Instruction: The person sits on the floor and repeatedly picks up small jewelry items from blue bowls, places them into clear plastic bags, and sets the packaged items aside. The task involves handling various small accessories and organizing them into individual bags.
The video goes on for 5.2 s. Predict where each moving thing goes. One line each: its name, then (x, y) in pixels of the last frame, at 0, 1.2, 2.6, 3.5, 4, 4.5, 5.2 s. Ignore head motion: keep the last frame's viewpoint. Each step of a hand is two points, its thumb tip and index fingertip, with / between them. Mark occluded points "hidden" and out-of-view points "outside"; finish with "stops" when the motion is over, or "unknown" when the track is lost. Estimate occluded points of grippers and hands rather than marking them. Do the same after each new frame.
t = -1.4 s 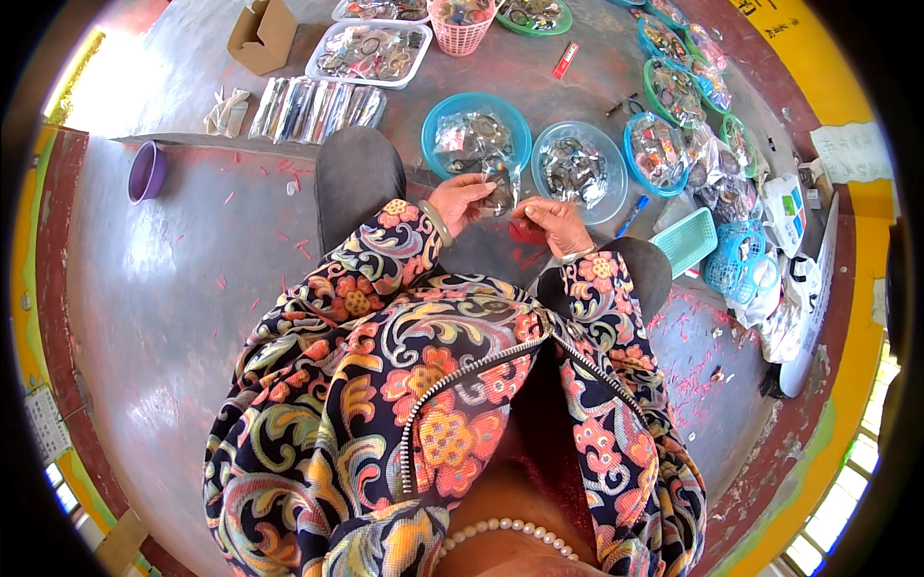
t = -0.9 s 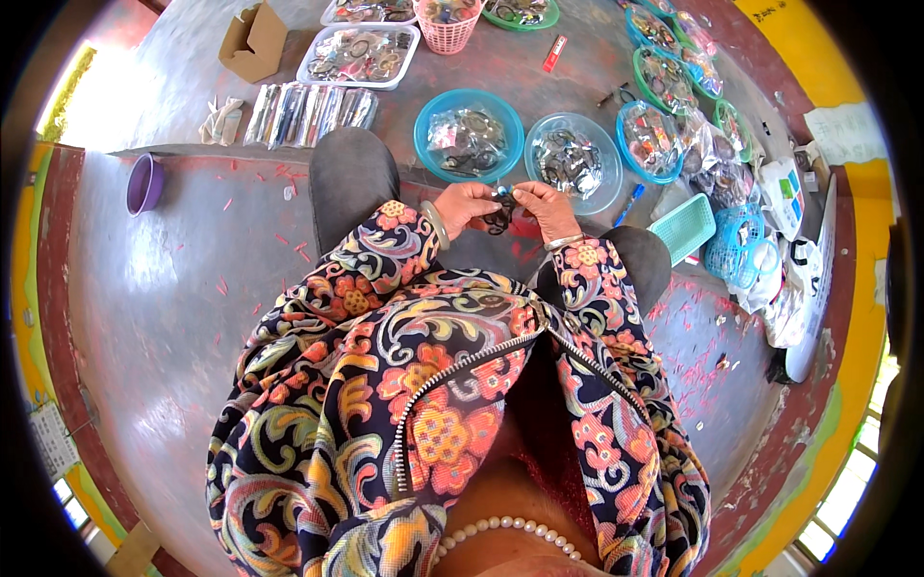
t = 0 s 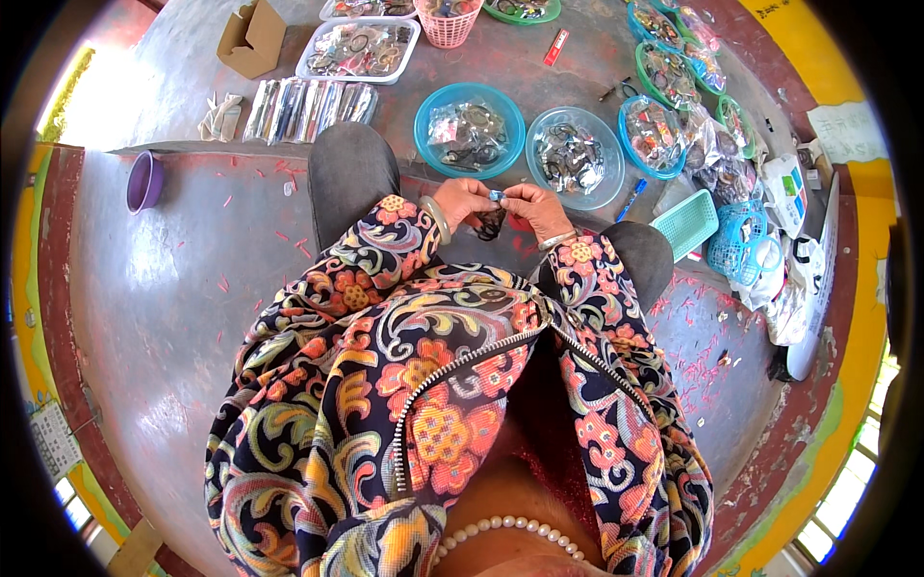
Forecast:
small clear bag with black cord pendant: (491, 215) (493, 218) (498, 206) (503, 198) (497, 186) (498, 188) hidden
left hand: (496, 203)/(492, 199) (498, 203)/(495, 207) (493, 185)/(499, 189) (488, 183)/(485, 183) (481, 176)/(478, 180) (477, 174)/(477, 176) (479, 186)/(485, 188)
right hand: (506, 202)/(504, 196) (510, 198)/(506, 197) (505, 195)/(501, 197) (517, 185)/(510, 192) (515, 190)/(515, 188) (517, 192)/(514, 192) (516, 132)/(517, 127)

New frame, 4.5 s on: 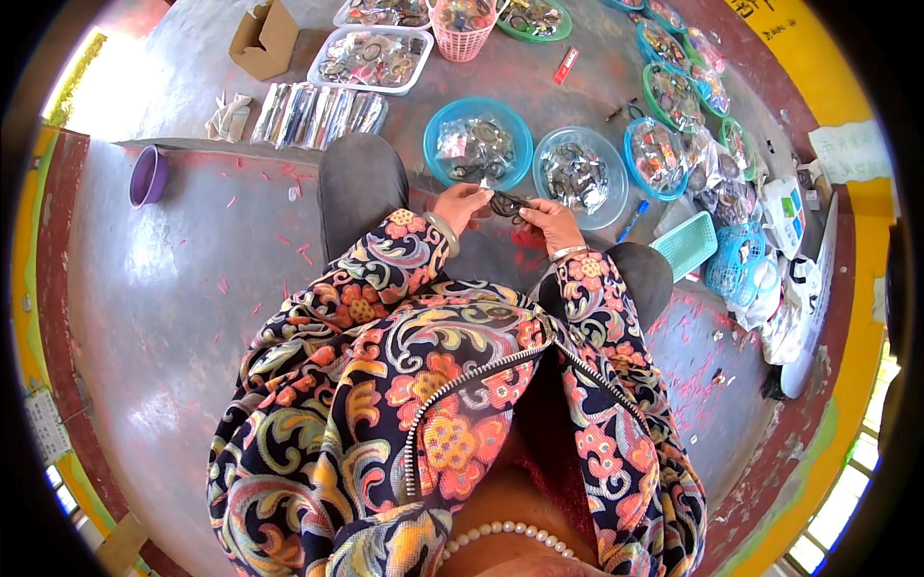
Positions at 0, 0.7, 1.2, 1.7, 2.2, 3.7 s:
left hand: (486, 191)/(485, 193) (487, 202)/(492, 205) (533, 186)/(545, 202) (677, 438)/(720, 454) (672, 421)/(707, 440) (501, 187)/(504, 191)
right hand: (524, 210)/(521, 210) (525, 150)/(526, 145) (598, 169)/(594, 172) (580, 160)/(574, 164) (566, 160)/(564, 161) (527, 202)/(523, 204)

